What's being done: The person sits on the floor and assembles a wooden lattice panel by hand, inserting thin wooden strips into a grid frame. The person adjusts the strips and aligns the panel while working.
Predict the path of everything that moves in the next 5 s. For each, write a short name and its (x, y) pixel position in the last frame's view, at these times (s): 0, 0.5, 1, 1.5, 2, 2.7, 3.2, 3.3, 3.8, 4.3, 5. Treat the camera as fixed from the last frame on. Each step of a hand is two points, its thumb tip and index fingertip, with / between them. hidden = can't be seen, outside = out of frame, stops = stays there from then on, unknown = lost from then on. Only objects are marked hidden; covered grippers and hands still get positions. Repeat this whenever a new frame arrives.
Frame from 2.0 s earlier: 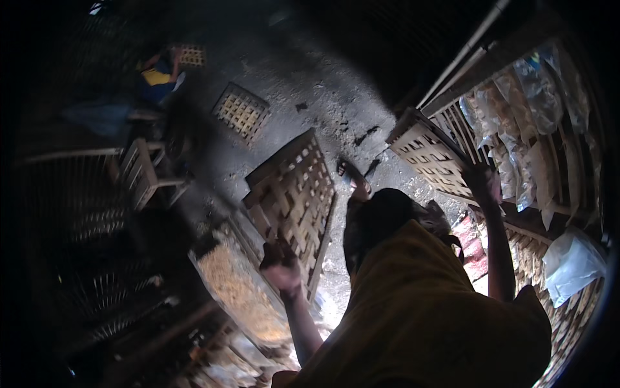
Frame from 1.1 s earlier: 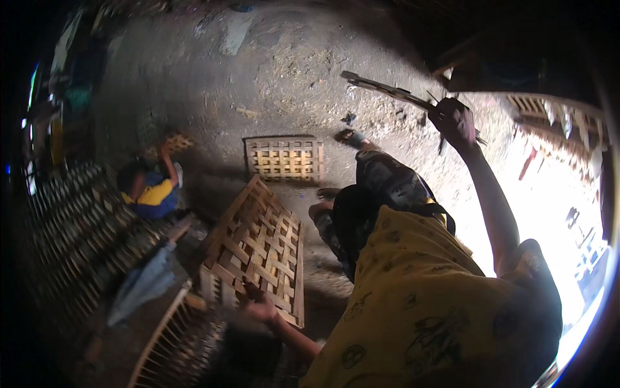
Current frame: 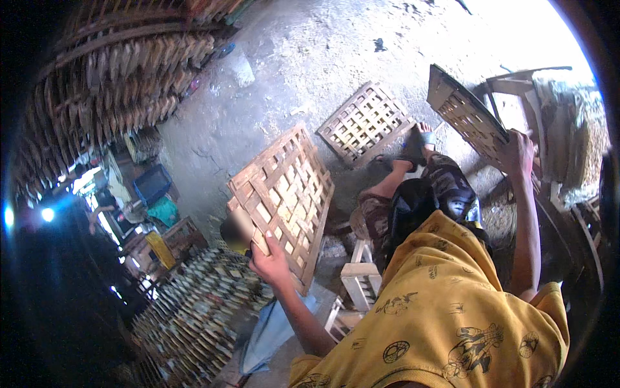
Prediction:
woven bamboo lattice panel: (282, 206) (291, 190) (319, 164) (341, 176) (345, 177) (327, 170) (292, 166) (281, 169) (272, 186) (273, 180) (275, 181)
woven bamboo lattice panel: (288, 204) (300, 180) (335, 155) (354, 169) (357, 163) (349, 161) (339, 171) stops
woven bamboo lattice panel: (470, 118) (467, 132) (403, 132) (411, 138) (422, 141) (407, 150) (401, 146) (399, 146) (403, 130) (357, 134) (384, 111)
left hand: (268, 234)/(260, 235) (262, 218)/(258, 218) (313, 187)/(306, 192) (334, 194)/(329, 196) (339, 188)/(333, 186) (325, 165)/(318, 161) (273, 172)/(269, 168) (263, 179)/(259, 176) (247, 209)/(247, 204) (249, 202)/(250, 196) (251, 198)/(253, 193)
right hand: (498, 139)/(505, 138) (491, 167)/(500, 163) (422, 156)/(437, 157) (429, 150)/(444, 150) (439, 144)/(459, 145) (446, 149)/(452, 148) (444, 132)/(451, 131) (441, 129)/(448, 128) (436, 120)/(444, 119) (401, 118)/(407, 114) (425, 110)/(439, 108)

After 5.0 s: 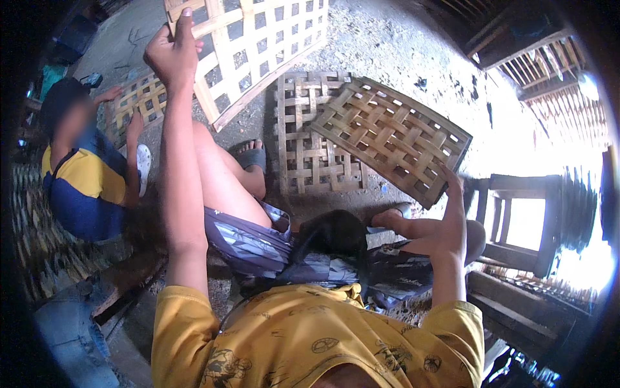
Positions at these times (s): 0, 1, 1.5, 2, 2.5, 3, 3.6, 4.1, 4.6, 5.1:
woven bamboo lattice panel: (254, 41) (335, 36) (327, 74) (362, 80) (375, 116) (370, 123) (357, 121) stops
woven bamboo lattice panel: (395, 138) (393, 155) stops
small thin stick: hidden hidden hidden (453, 78) (472, 85) (480, 96) (469, 112) (447, 126) (437, 125) (427, 134)
left hand: (190, 13)/(192, 24) (191, 16)/(200, 34) (281, 29)/(272, 46) (329, 36)/(314, 39) (409, 72)/(388, 51) (371, 71)/(355, 32) (300, 25)/(301, 44) (267, 35)/(276, 29) (266, 32)/(274, 27) (282, 34)/(289, 36)
right hand: (437, 166)/(444, 175) (475, 93)/(469, 92) (443, 117)/(438, 111) (451, 95)/(453, 82) (475, 103)/(473, 93) (472, 106)/(464, 100) (466, 126)/(467, 116) (440, 138)/(444, 128) (430, 139)/(434, 129) (425, 145)/(427, 140)

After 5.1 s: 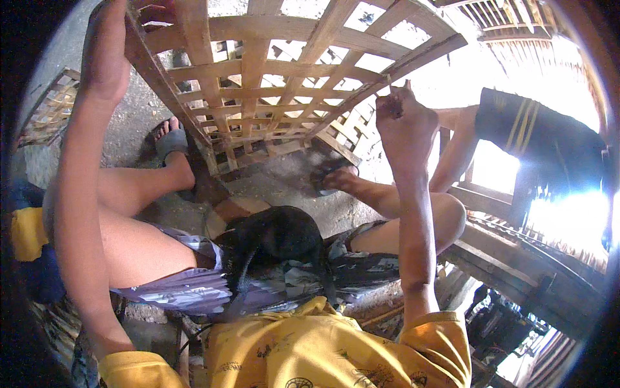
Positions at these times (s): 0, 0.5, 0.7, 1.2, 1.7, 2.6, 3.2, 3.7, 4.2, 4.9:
small thin stick: (390, 84) (391, 88) (387, 78) (393, 82) (398, 84) (379, 88) (384, 82) (373, 94) (353, 100) hidden
right hand: (388, 100)/(391, 92) (405, 102)/(402, 92) (400, 100)/(397, 85) (405, 99)/(401, 85) (413, 99)/(408, 90) (375, 100)/(371, 87) (391, 102)/(388, 86) (384, 111)/(380, 97) (354, 113)/(356, 92) (359, 113)/(361, 94)

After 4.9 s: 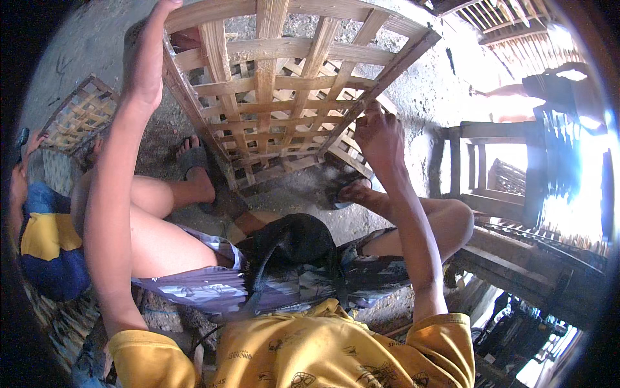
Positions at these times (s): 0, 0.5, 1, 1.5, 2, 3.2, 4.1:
woven bamboo lattice panel: (289, 89) (286, 88) (283, 92) (274, 90) (285, 88) (281, 92) (263, 66)
left hand: (158, 12)/(171, 9) (160, 8)/(174, 8) (168, 4)/(170, 13) outside/(174, 10) (163, 8)/(175, 4) (157, 12)/(168, 1) outside
right hand: (363, 123)/(364, 105) (346, 135)/(346, 127) (353, 135)/(353, 122) (350, 135)/(349, 121) (343, 133)/(342, 121) (335, 136)/(349, 138) (362, 100)/(374, 95)

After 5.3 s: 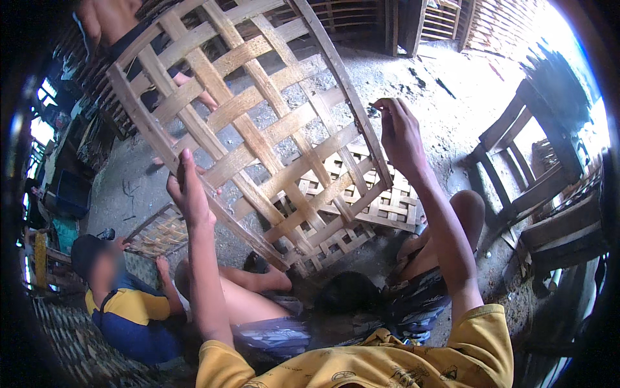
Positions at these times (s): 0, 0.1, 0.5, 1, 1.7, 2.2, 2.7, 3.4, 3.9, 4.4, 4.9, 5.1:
woven bamboo lattice panel: (263, 131) (245, 129) (236, 166) (247, 170) (249, 169) (241, 163) (234, 165) (229, 166) (222, 167) (219, 174) (215, 169) (214, 171)
small thin stick: (373, 105) (368, 109) (348, 127) (338, 126) (337, 139) (339, 144) (342, 144) (347, 151) (350, 152) (362, 163) (366, 161) (365, 158)
left hand: (186, 152)/(192, 161) (175, 180)/(187, 191) (184, 194)/(195, 209) (183, 193)/(200, 209) (184, 191)/(198, 206) (179, 195)/(193, 209) (174, 194)/(189, 208) (168, 200)/(185, 215) (163, 202)/(176, 214) (156, 208)/(174, 218) stops
right hand: (386, 113)/(379, 107) (375, 121)/(367, 112) (362, 137)/(352, 124) (350, 138)/(344, 129) (349, 147)/(341, 140) (353, 152)/(345, 143) (358, 148)/(350, 139) (359, 155)/(348, 147) (363, 153)/(356, 152) (374, 162)/(369, 162) (378, 161)/(376, 159) (375, 161)/(370, 159)

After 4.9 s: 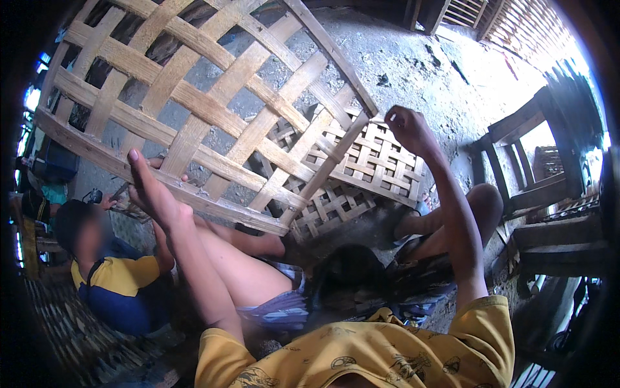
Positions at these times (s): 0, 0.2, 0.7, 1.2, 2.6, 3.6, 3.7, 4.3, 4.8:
woven bamboo lattice panel: (208, 107) (207, 109) (210, 115) (294, 126) (305, 131) (327, 129) (329, 127) (325, 123) (327, 104)
left hand: (131, 150)/(151, 160) (127, 153)/(148, 163) (138, 145)/(152, 151) (214, 126)/(226, 135) (256, 118)/(261, 125) (251, 115)/(254, 117) (266, 121)/(267, 116) (257, 121)/(260, 118) (239, 129)/(242, 105)
right hand: (390, 122)/(389, 121) (388, 122)/(383, 119) (384, 122)/(377, 113) (404, 95)/(394, 81) (289, 178)/(282, 174) (413, 61)/(414, 82) (415, 63)/(417, 85) (424, 61)/(422, 82) (446, 57)/(439, 72)

